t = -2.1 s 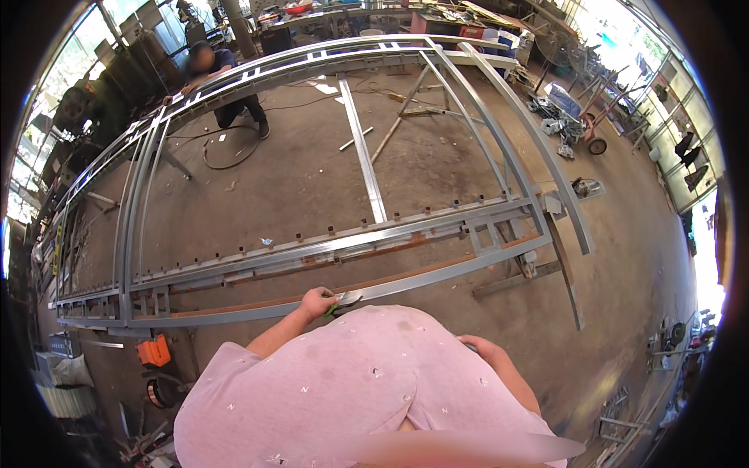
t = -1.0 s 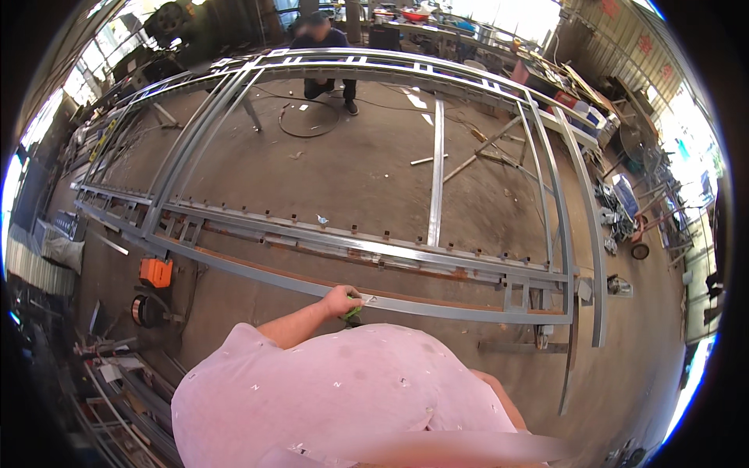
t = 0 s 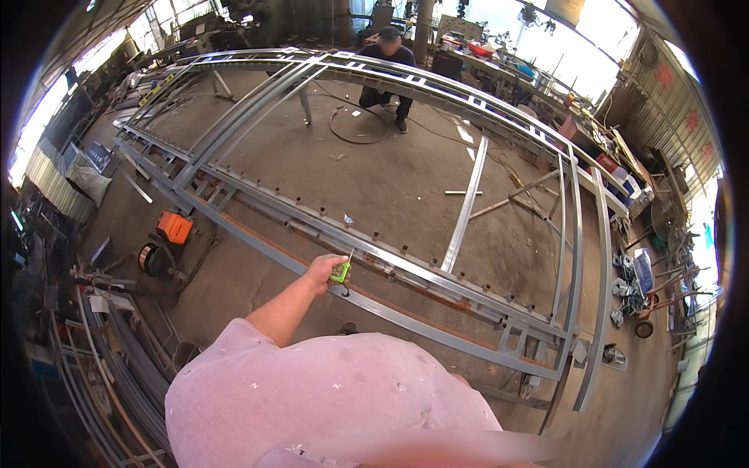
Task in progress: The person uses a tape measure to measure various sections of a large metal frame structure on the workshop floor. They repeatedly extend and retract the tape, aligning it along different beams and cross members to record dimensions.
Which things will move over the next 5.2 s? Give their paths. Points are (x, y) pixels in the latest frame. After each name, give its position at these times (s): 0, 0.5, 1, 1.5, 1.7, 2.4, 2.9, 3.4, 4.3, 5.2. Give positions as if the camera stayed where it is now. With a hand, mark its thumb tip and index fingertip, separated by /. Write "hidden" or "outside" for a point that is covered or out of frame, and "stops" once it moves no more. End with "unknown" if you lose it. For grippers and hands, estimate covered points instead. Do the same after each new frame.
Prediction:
green and black tape measure: (339, 271) (332, 290) (391, 317) (338, 308) (358, 300) (379, 306) (390, 314) (391, 272) (392, 231) (410, 226)
left hand: (346, 257)/(347, 262) (337, 275)/(338, 280) (389, 302)/(394, 299) (315, 297)/(314, 299) (257, 279)/(259, 279) (273, 258)/(276, 264) (211, 223)/(214, 228) (253, 304)/(254, 310) (250, 355)/(246, 362) (256, 354)/(254, 364)
right hand: (436, 378)/(435, 383) (429, 360)/(431, 360) (388, 301)/(380, 301) (329, 307)/(332, 303) (360, 305)/(363, 302) (368, 312)/(371, 315) (394, 312)/(394, 315) (384, 258)/(380, 262) (389, 216)/(384, 219) (407, 211)/(404, 214)

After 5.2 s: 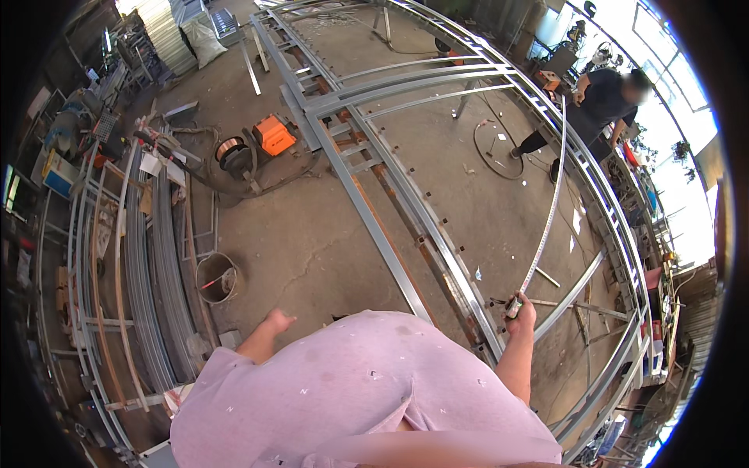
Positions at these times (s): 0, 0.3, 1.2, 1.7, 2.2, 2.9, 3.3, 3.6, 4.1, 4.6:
green and black tape measure: (514, 307) (512, 302) (496, 302) (477, 330) (457, 380) (460, 400) (439, 425) (430, 439) (414, 460) outside
left hand: (296, 320)/(287, 326) (292, 322)/(285, 329) (288, 321)/(278, 327) (291, 315)/(284, 321) (299, 318)/(290, 323) (309, 343)/(298, 344) (309, 357)/(299, 352) (321, 350)/(314, 345) (280, 365)/(271, 360) (336, 377)/(331, 370)
right hand: (520, 293)/(516, 292) (517, 287)/(513, 287) (500, 286)/(494, 287) (480, 316)/(473, 317) (464, 364)/(458, 364) (465, 387)/(459, 387) (447, 415)/(441, 414) (434, 431)/(430, 430) (414, 456)/(411, 454) outside

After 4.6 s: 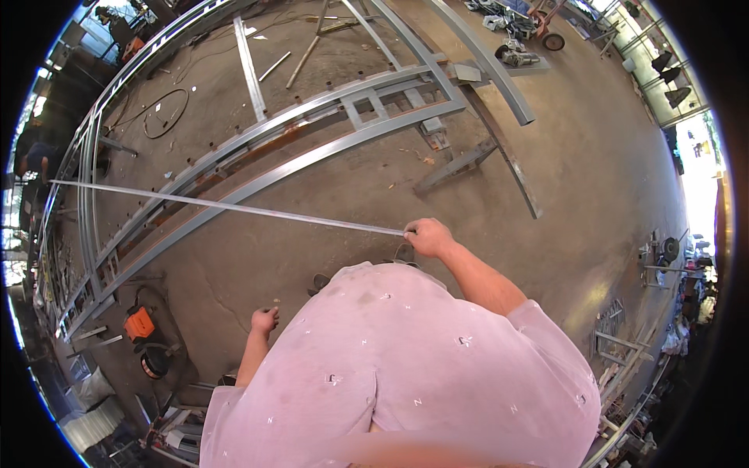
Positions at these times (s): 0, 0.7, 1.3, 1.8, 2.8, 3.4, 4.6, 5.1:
green and black tape measure: (412, 235) (449, 180) (485, 154) (542, 156) (577, 95) (561, 33) outside outside
left hand: (279, 307)/(277, 309) (329, 282)/(319, 287) (375, 234)/(366, 239) (405, 326)/(394, 330) (563, 201)/(552, 198) (573, 104)/(567, 113) (487, 2)/(480, 8) outside/(453, 5)
right hand: (408, 236)/(407, 235) (444, 180)/(443, 182) (480, 156)/(479, 155) (542, 156)/(537, 156) (581, 97)/(574, 98) (562, 32)/(557, 34) outside outside

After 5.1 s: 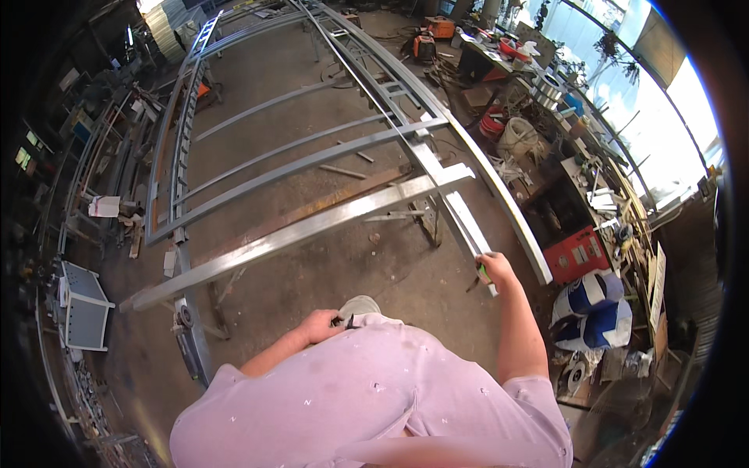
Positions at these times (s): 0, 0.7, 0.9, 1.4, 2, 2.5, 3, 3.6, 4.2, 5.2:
green and black tape measure: (483, 273) (462, 172) (479, 185) (488, 209) (490, 211) (491, 207) (493, 205) (493, 205) hidden (494, 206)
left hand: (343, 328)/(340, 318) (349, 244)/(344, 239) (344, 246)/(340, 241) (356, 241)/(343, 219) (353, 256)/(343, 234) (344, 259)/(335, 245) (344, 254)/(335, 245) stops
right hand: (477, 257)/(478, 265) (459, 162)/(460, 167) (475, 178)/(475, 182) (485, 202)/(486, 208) (486, 205)/(487, 210) (489, 206)/(489, 207) stops

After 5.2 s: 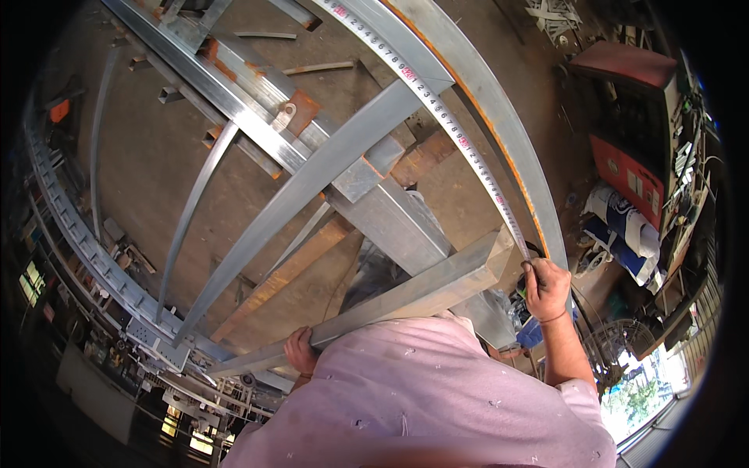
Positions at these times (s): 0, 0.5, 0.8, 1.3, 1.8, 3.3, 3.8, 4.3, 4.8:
green and black tape measure: (532, 270) (531, 272) (531, 271) (527, 271) (529, 268) (530, 267) (529, 267) (530, 267) (529, 254)
right hand: (529, 265)/(530, 269) (527, 264)/(529, 270) (528, 263)/(528, 267) (527, 262)/(527, 267) (527, 258)/(527, 262) (528, 263)/(532, 268) (526, 263)/(532, 267) (526, 263)/(530, 267) (526, 250)/(530, 253)

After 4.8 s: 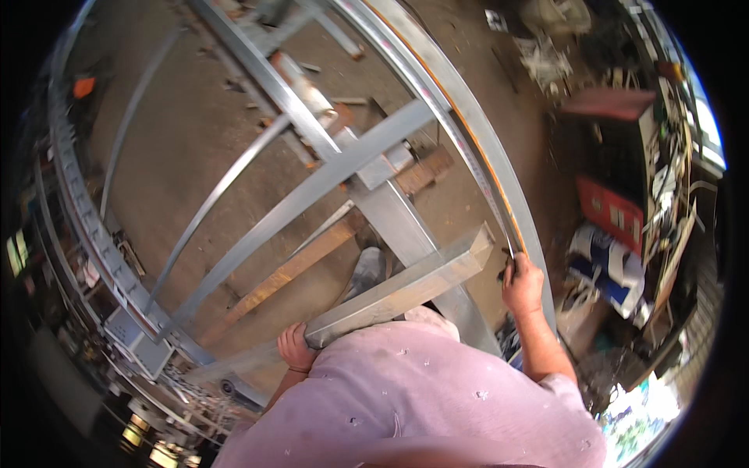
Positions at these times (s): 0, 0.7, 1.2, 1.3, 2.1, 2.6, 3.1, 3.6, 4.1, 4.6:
green and black tape measure: (513, 266) (464, 300) (384, 326) (375, 334) (222, 379) (209, 371) (194, 376) (199, 376) (206, 362) (199, 361)
left hand: (316, 336)/(304, 325) (327, 333)/(299, 325) (382, 379)/(371, 373) (381, 380)/(373, 375) (357, 406)/(360, 405) (349, 416)/(352, 417) (298, 415)/(302, 416) (275, 406)/(279, 406) (251, 404)/(255, 405) (223, 381)/(224, 378)
right hand: (510, 262)/(513, 265) (454, 284)/(446, 289) (365, 318)/(362, 323) (356, 326)/(351, 334) (208, 377)/(208, 377) (198, 369)/(198, 370) (181, 373)/(184, 376) (188, 373)/(189, 374) (195, 357)/(195, 357) (190, 357)/(191, 355)

